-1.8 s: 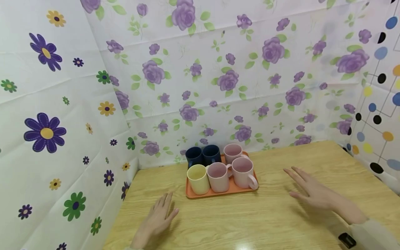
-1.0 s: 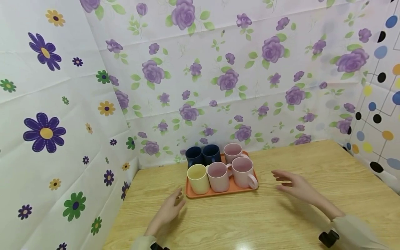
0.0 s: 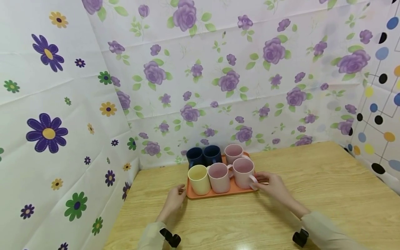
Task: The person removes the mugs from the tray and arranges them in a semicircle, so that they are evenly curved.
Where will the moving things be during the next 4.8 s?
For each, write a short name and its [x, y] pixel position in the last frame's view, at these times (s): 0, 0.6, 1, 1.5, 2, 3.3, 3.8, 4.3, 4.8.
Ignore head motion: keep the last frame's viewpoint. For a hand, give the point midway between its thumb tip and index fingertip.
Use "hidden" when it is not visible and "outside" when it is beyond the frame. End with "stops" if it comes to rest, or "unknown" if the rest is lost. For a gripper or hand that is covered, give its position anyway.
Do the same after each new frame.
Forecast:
pink mug: [244, 172] [244, 172] [244, 173] [243, 173] [239, 179] [212, 217] [204, 229] [192, 240] [185, 247]
right hand: [249, 178] [248, 179] [250, 178] [251, 176] [250, 181] [226, 209] [219, 221] [210, 238] outside

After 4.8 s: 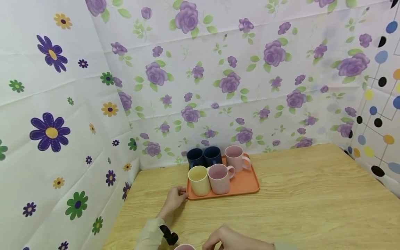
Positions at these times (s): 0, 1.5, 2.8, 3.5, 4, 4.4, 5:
right hand: outside [217, 205] [229, 170] [229, 167] [233, 171] stops

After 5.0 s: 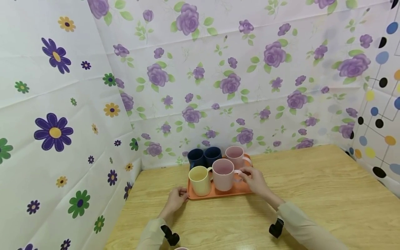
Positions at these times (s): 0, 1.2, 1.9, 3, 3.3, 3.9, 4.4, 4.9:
pink mug: [223, 174] [212, 195] [204, 211] [195, 227] stops
right hand: [234, 172] [223, 187] [217, 202] [209, 221] [209, 224] [208, 220] [212, 207] [213, 190]

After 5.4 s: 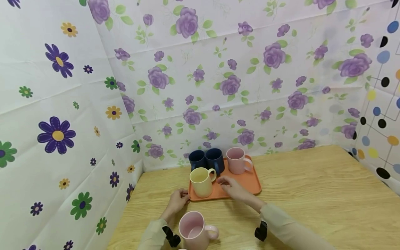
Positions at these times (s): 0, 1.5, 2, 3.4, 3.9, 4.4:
yellow mug: [201, 182] [201, 183] [203, 183] [208, 182] [208, 192] [209, 199]
right hand: [216, 181] [211, 173] [214, 176] [216, 181] [218, 190] [220, 198]

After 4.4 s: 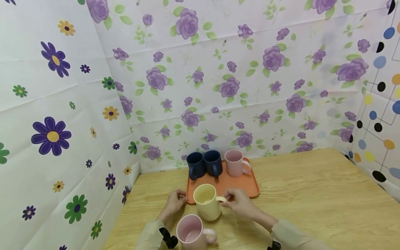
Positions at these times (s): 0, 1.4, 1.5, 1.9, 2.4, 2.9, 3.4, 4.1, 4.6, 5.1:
right hand: [219, 201] [221, 210] [221, 208] [224, 195] [233, 180] [241, 174] [244, 170] [246, 164] [242, 166] [240, 170]

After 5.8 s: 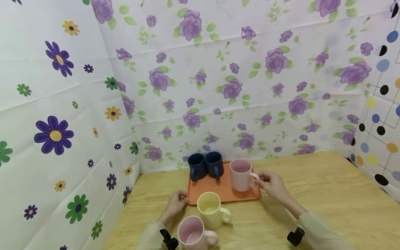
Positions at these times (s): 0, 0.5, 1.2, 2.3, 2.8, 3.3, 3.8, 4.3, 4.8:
pink mug: [241, 174] [244, 195] [251, 209] stops
right hand: [250, 178] [257, 194] [267, 207] [247, 186] [218, 206] [221, 211] [221, 185] [216, 168] [213, 165]

